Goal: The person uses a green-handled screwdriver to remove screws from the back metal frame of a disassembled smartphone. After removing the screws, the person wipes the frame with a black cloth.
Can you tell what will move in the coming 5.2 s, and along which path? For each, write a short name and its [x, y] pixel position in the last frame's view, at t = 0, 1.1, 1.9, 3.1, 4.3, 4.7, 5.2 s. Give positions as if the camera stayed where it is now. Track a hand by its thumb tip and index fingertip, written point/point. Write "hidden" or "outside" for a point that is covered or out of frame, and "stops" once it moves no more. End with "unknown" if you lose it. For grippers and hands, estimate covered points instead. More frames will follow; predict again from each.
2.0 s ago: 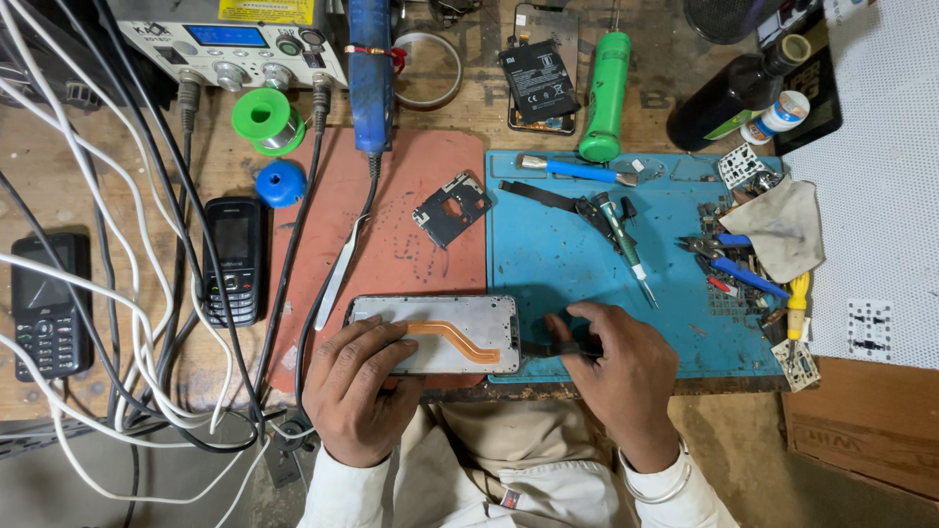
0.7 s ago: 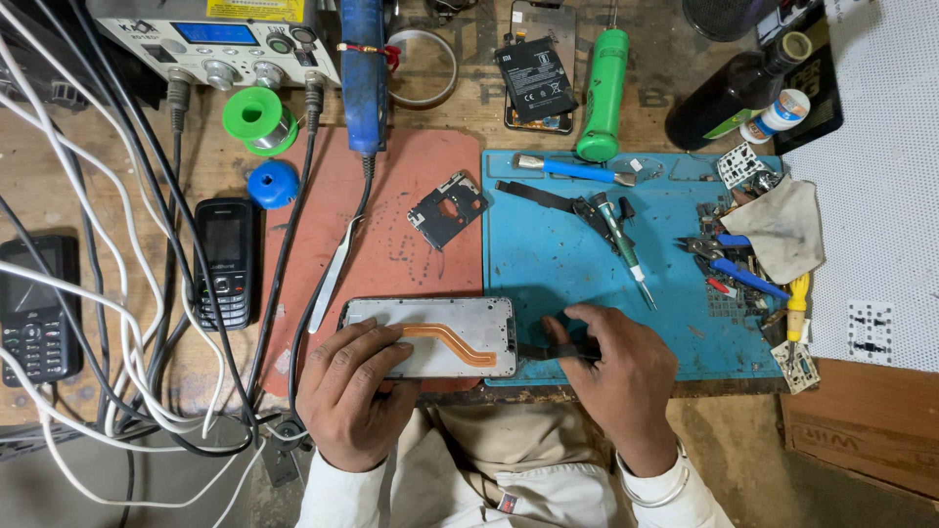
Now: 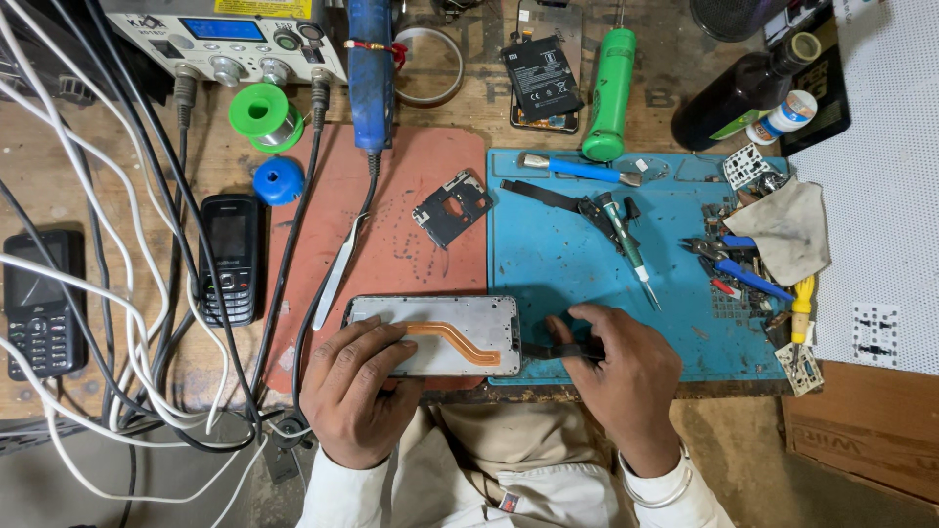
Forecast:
smartphone metal frame with orange flex cable: [431, 336] [433, 328] [430, 347] [428, 348] [431, 369] [429, 358] [428, 365]
thin black cleaning brush: [581, 349] [589, 341] [588, 331] [490, 307] [401, 306] [531, 303] [400, 293]
left hand: [397, 367]/[403, 342] [425, 367]/[404, 343] [452, 389]/[406, 362] [451, 391]/[407, 362] [448, 400]/[410, 370] stops
right hand: [562, 333]/[578, 315] [564, 347]/[577, 318] [549, 325]/[564, 317] [444, 311]/[452, 301] [361, 312]/[378, 303] [489, 317]/[492, 301] [364, 317]/[384, 303]

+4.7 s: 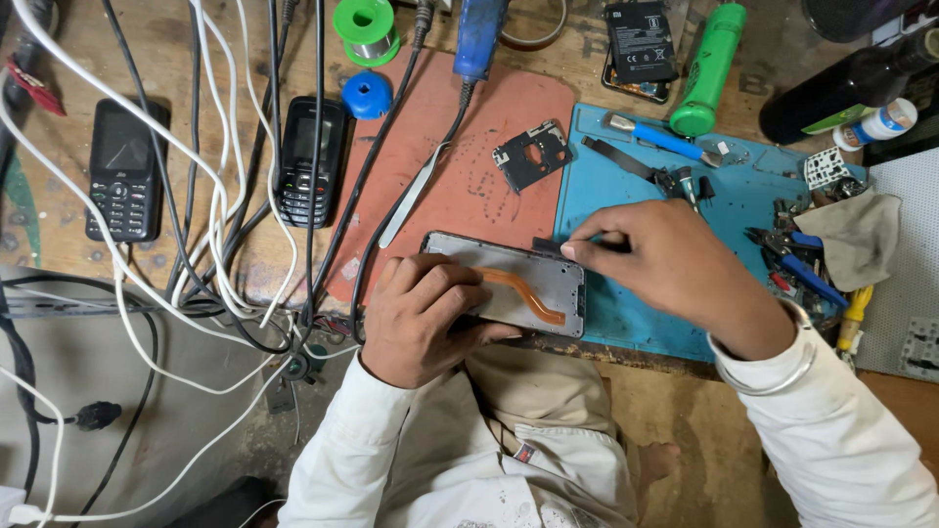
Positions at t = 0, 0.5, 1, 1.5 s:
thin black cleaning brush: [610, 251] [483, 219] [588, 240] [576, 244]
right hand: [566, 258]/[567, 244] [446, 234]/[462, 227] [535, 254]/[546, 245] [522, 252]/[536, 242]

